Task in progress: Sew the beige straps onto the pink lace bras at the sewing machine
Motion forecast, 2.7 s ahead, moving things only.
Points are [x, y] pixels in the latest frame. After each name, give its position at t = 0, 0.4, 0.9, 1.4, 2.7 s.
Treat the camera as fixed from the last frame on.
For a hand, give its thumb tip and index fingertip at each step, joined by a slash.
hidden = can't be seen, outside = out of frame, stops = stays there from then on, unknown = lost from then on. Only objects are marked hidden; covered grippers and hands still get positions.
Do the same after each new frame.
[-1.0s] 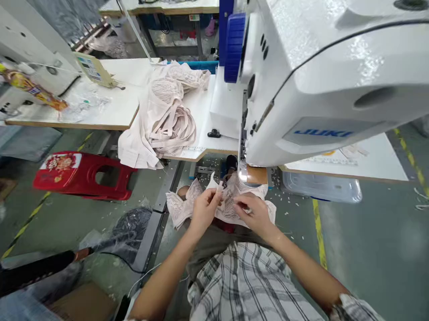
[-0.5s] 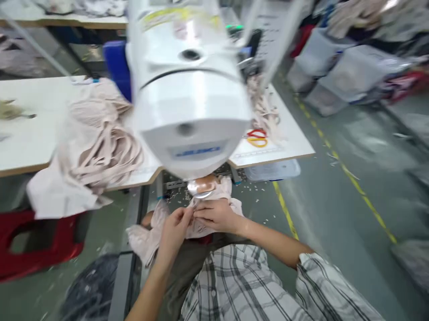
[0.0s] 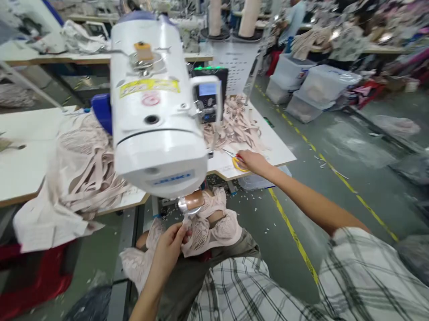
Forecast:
red and yellow scissors: [237, 161] [210, 234] [205, 237] [197, 239] [233, 159]
pink lace bra: [211, 228] [196, 233] [193, 235] [190, 235] [217, 234]
left hand: [190, 224]/[191, 229] [185, 222]/[189, 226] [179, 220]/[181, 233] [177, 222]/[180, 233] [200, 212]/[203, 235]
right hand: [240, 162]/[240, 158] [221, 239]/[215, 227] [217, 243]/[209, 228] [207, 240]/[199, 230] [210, 205]/[214, 213]

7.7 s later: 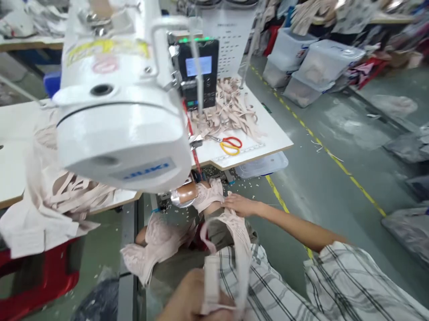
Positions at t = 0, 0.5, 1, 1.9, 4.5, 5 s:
pink lace bra: [227, 230] [236, 234] [233, 233] [208, 234] [200, 214] [201, 207]
left hand: [218, 302]/[211, 318] [249, 240]/[239, 249] [232, 225]/[222, 234] [198, 223]/[198, 231] [182, 203]/[188, 197] [179, 203]/[186, 198]
right hand: [235, 208]/[225, 209] [239, 193]/[236, 193] unknown

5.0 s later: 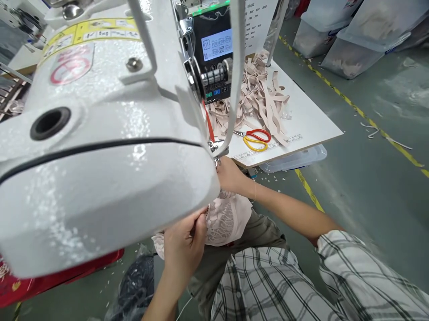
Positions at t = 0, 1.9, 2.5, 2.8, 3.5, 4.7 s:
pink lace bra: [225, 219] [234, 214] [220, 220] [220, 214] [222, 213] [233, 230]
left hand: [200, 215]/[208, 207] [222, 215]/[216, 197] [203, 209]/[190, 197] [207, 209]/[190, 201] [198, 210]/[188, 203] [109, 236]/[110, 238]

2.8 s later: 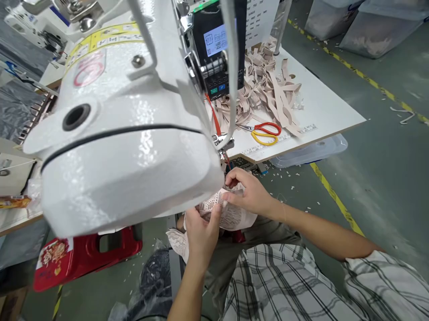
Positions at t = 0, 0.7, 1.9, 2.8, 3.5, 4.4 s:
pink lace bra: [229, 209] [232, 207] [243, 224] [233, 233] [228, 215] [217, 218]
beige strap: hidden hidden [161, 230] [214, 230] [228, 221] [231, 210]
left hand: [216, 203]/[199, 197] [207, 204]/[198, 198] [129, 228]/[130, 231] [220, 237]/[213, 253] [223, 219]/[233, 213] [217, 228]/[223, 232]
right hand: [222, 194]/[227, 187] [249, 202]/[246, 202] [270, 214]/[276, 216] [216, 233]/[216, 232] [228, 216]/[227, 218] [239, 213]/[242, 215]

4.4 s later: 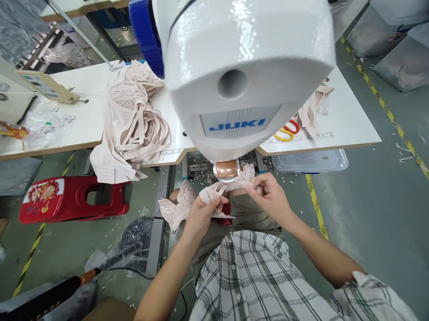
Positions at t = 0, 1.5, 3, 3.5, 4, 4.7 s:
pink lace bra: [223, 189] [224, 192] [229, 191] [228, 203] [205, 175] [208, 177]
beige strap: [238, 185] [233, 199] [234, 194] [240, 184] [230, 168] [241, 167]
left hand: [224, 195]/[225, 201] [229, 199]/[229, 200] [237, 194]/[232, 199] [177, 205]/[203, 175] [221, 191]/[229, 174] [224, 187]/[230, 169]
right hand: [244, 189]/[246, 192] [234, 201]/[232, 202] [237, 198]/[236, 201] [240, 195]/[234, 193] [237, 168]/[247, 168] [236, 164]/[232, 169]

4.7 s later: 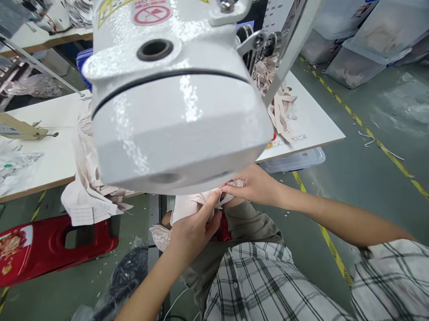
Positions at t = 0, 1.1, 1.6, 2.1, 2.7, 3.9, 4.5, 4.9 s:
red and yellow scissors: [271, 140] [271, 140] [271, 140] [271, 140] [271, 140] [271, 140] [271, 140] [254, 138]
pink lace bra: [194, 204] [180, 220] [206, 210] [231, 200] [201, 205] [228, 216] [228, 199] [230, 204]
beige strap: [227, 187] hidden hidden hidden [226, 196] [221, 225] hidden hidden
left hand: [214, 210]/[217, 191] [214, 209]/[210, 188] [215, 208]/[212, 183] [219, 207]/[214, 183] [213, 210]/[205, 189] [227, 217]/[223, 228] [222, 212]/[222, 228] [219, 211]/[217, 223]

